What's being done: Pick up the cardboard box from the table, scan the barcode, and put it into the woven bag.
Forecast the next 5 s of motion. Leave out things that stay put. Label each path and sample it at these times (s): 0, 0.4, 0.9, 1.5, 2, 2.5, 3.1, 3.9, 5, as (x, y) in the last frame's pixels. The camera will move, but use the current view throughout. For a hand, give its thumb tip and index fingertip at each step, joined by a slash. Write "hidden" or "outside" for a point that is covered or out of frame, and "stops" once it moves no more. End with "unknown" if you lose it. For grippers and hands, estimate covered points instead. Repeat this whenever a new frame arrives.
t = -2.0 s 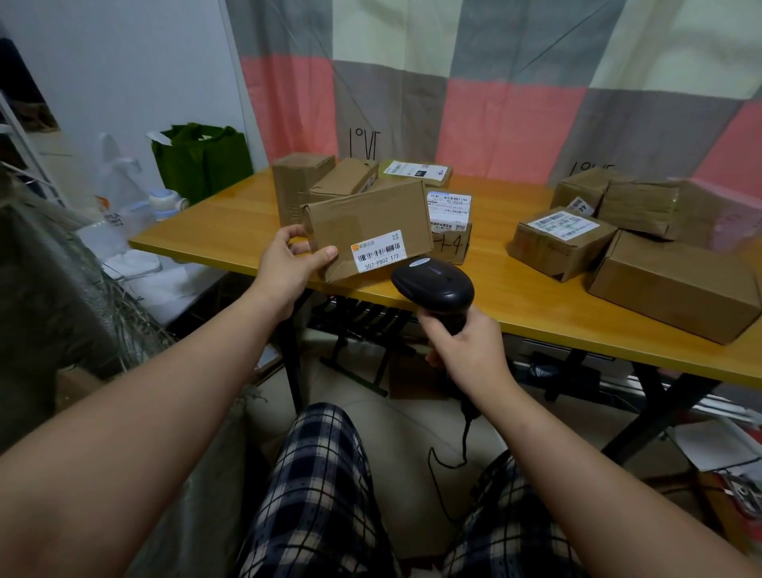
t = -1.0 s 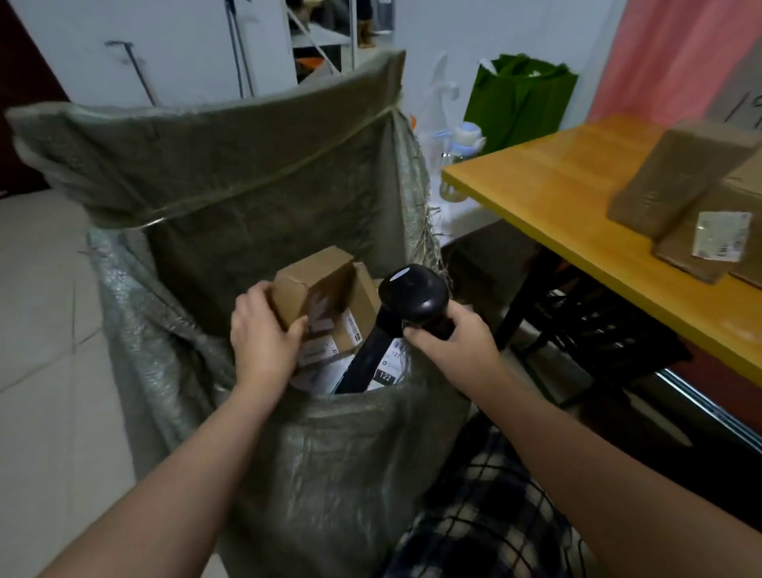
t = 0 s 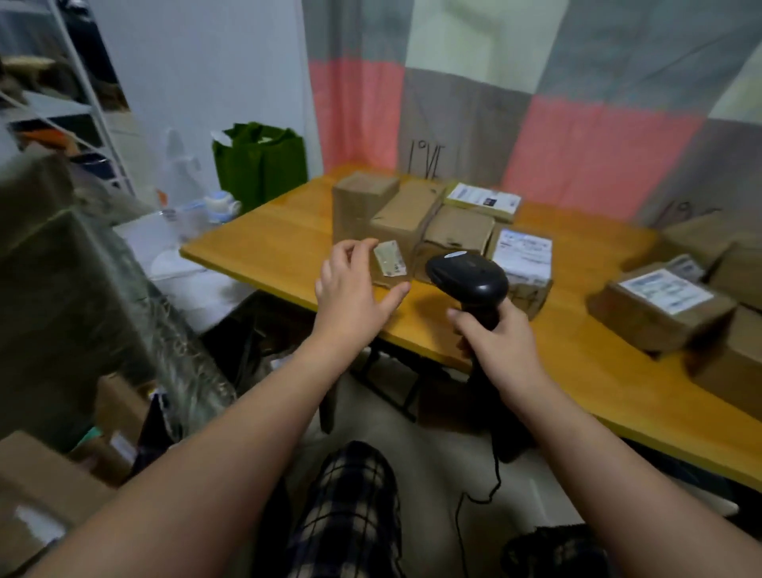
black barcode scanner: (474, 296) (488, 261) (519, 277) (562, 277) (582, 264) (538, 299) (535, 301) (479, 306) (228, 362)
large cardboard box with red-marked label: (402, 226) (412, 208) (425, 194) (450, 215) (462, 269) (466, 257) (441, 249) (396, 248) (69, 409)
left hand: (406, 279)/(372, 236) (434, 236)/(399, 216) (410, 228)/(373, 197) (397, 235)/(362, 193) (536, 218)/(515, 166) (481, 279)/(410, 217) (439, 268)/(421, 249) (400, 284)/(357, 249) (49, 427)/outside
right hand: (444, 307)/(454, 295) (466, 266)/(474, 256) (487, 282)/(498, 267) (513, 286)/(561, 244) (540, 263)/(557, 240) (500, 313)/(522, 279) (499, 300)/(505, 300) (445, 321)/(451, 325) (197, 370)/(194, 369)

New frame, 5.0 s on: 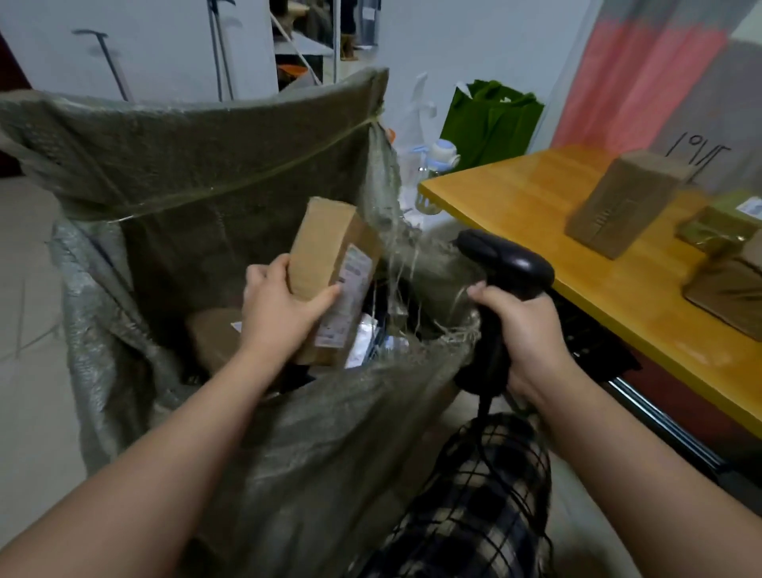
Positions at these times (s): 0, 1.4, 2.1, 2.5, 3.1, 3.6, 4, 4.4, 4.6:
black barcode scanner: (498, 292) (672, 288) outside outside (753, 262) (757, 293) outside outside outside
small cardboard box labeled 032: (625, 203) (625, 203) (672, 193) (651, 239) (629, 252) (643, 275) (690, 270) (704, 249) (692, 246)
left hand: (338, 287)/(291, 252) (552, 267)/(548, 241) (680, 208)/(672, 157) (665, 251)/(656, 216) (639, 225)/(597, 203) (642, 244)/(599, 233) (660, 237)/(641, 254) (673, 254)/(626, 212) (663, 259)/(615, 220)
right hand: (465, 289)/(465, 286) (635, 282)/(642, 278) outside outside (737, 229)/(723, 240) (753, 255)/(748, 265) (743, 274)/(738, 269) outside outside

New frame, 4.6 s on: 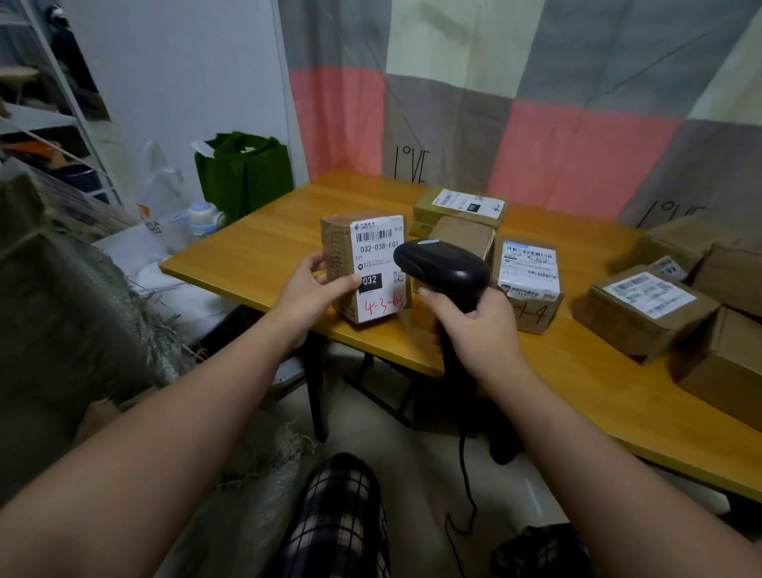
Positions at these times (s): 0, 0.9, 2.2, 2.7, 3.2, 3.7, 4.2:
black barcode scanner: (450, 286) (384, 305) (154, 404) (392, 352) (535, 282) (547, 279) (491, 280)
small cardboard box labeled 032: (366, 268) (325, 280) (42, 483) (45, 472) stops
small cardboard box labeled 15H: (461, 238) (461, 238) (461, 238) (461, 238) (464, 246) (446, 252) (410, 279)
left hand: (360, 281)/(328, 254) (312, 302)/(282, 279) (80, 424)/(75, 403) (298, 352)/(295, 323) (472, 266)/(458, 233) (441, 253)/(411, 240) (414, 279)/(389, 225)
right hand: (418, 288)/(425, 292) (356, 320)/(361, 320) (130, 422)/(151, 424) (365, 360)/(377, 374) (504, 278)/(510, 271) (520, 264)/(522, 272) (460, 277)/(480, 250)

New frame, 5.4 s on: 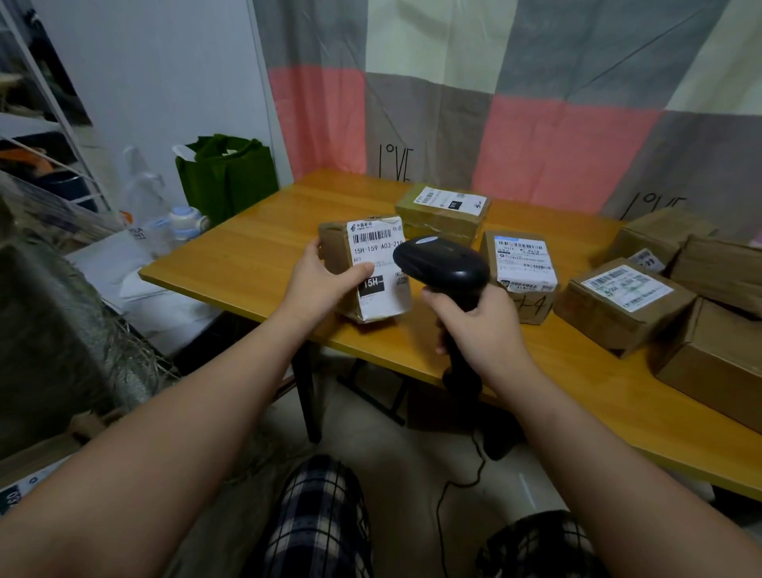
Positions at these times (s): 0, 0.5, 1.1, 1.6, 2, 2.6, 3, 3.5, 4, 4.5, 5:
black barcode scanner: (450, 288) (451, 291) (253, 363) (137, 406) (168, 378) (359, 350) (582, 338) (576, 292) (549, 301) (534, 312) (532, 314)
small cardboard box labeled 15H: (364, 269) (368, 268) (177, 367) (16, 430) (92, 392) (92, 401) stops
small cardboard box with blue-striped label: (520, 274) (520, 274) (520, 274) (520, 274) (520, 274) (520, 274) (520, 274) (507, 270) (459, 260) (439, 256) (434, 255)
left hand: (370, 264)/(324, 235) (375, 262)/(338, 233) (179, 373)/(109, 338) (40, 422)/outside (81, 402)/(48, 388) (267, 344)/(255, 308) (481, 310)/(473, 273) (515, 271)/(495, 264) (450, 286)/(425, 265) (447, 281)/(408, 267) (439, 282)/(401, 266)
right hand: (422, 289)/(428, 298) (422, 293)/(426, 297) (221, 380)/(233, 396) (113, 428)/(125, 428) (148, 395)/(162, 400) (332, 361)/(340, 368) (550, 324)/(555, 338) (557, 267)/(551, 269) (518, 286)/(524, 302) (503, 295)/(505, 310) (499, 297)/(501, 315)

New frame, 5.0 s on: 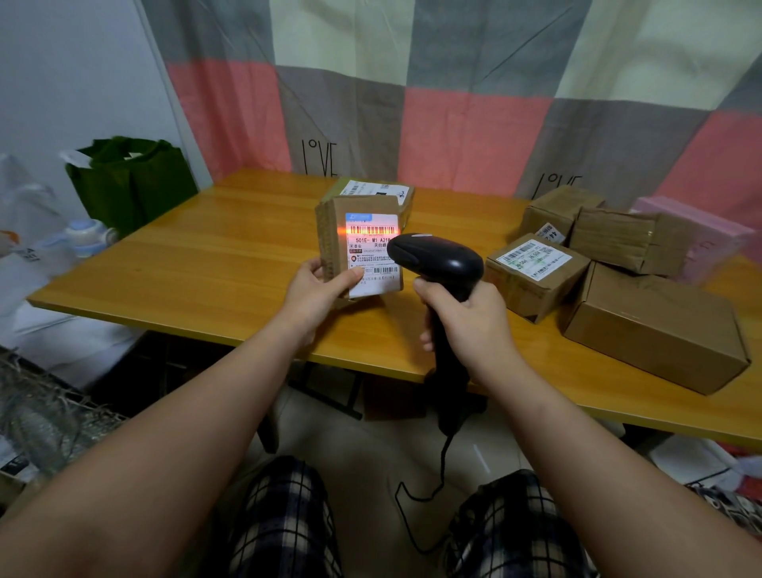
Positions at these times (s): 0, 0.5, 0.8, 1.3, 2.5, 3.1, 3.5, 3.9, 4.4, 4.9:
black barcode scanner: (445, 292) (446, 292) (394, 294) (67, 465) (140, 531) (122, 523) (246, 389) (410, 238) (406, 193) (438, 215)
small cardboard box with blue-striped label: (360, 247) (350, 247) (317, 262) outside (32, 571) outside outside stops
yellow-taped cardboard box labeled 010: (371, 193) (371, 193) (371, 193) (371, 193) (371, 193) (371, 193) (371, 193) (371, 193) (366, 216) (349, 212)
left hand: (364, 272)/(328, 261) (354, 272)/(320, 260) (318, 294)/(280, 273) outside outside outside (145, 419)/(138, 398) (331, 258)/(323, 243) (351, 197)/(323, 202) (320, 199)/(286, 191)
right hand: (415, 280)/(418, 297) (416, 285)/(418, 300) (363, 298)/(368, 310) (36, 512)/(57, 460) outside/(100, 574) (100, 576)/(102, 562) (220, 415)/(223, 399) (386, 229)/(388, 234) (388, 182)/(392, 189) (422, 190)/(409, 212)

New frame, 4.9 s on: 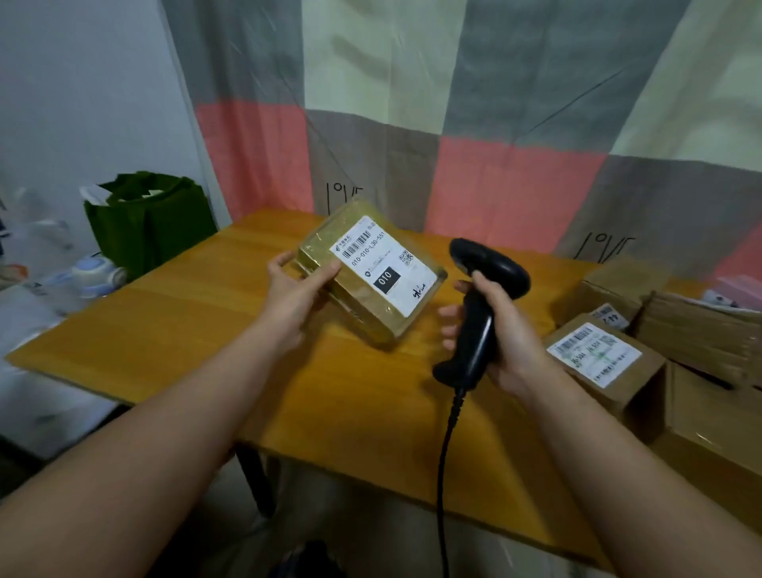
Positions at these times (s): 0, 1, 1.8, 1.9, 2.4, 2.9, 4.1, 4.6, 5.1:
black barcode scanner: (481, 300) (430, 373) (429, 380) (425, 383) outside outside (533, 447) (722, 437) (594, 398)
yellow-taped cardboard box labeled 010: (371, 269) (340, 322) (340, 326) (337, 331) outside outside hidden hidden hidden
cardboard box with green-marked label: (601, 361) (601, 361) (601, 361) (601, 361) (601, 361) (601, 361) (601, 361) (590, 357) (502, 379)
left hand: (339, 265)/(302, 251) (315, 298)/(290, 256) (307, 302)/(283, 263) (305, 306)/(278, 266) outside outside (430, 428)/(418, 375) (630, 404)/(564, 334) (478, 446)/(488, 321)
right hand: (463, 273)/(444, 290) (393, 369)/(412, 390) (394, 383)/(414, 402) (387, 389)/(405, 402) outside outside (499, 461)/(515, 471) (689, 443)/(693, 429) (558, 383)/(566, 378)

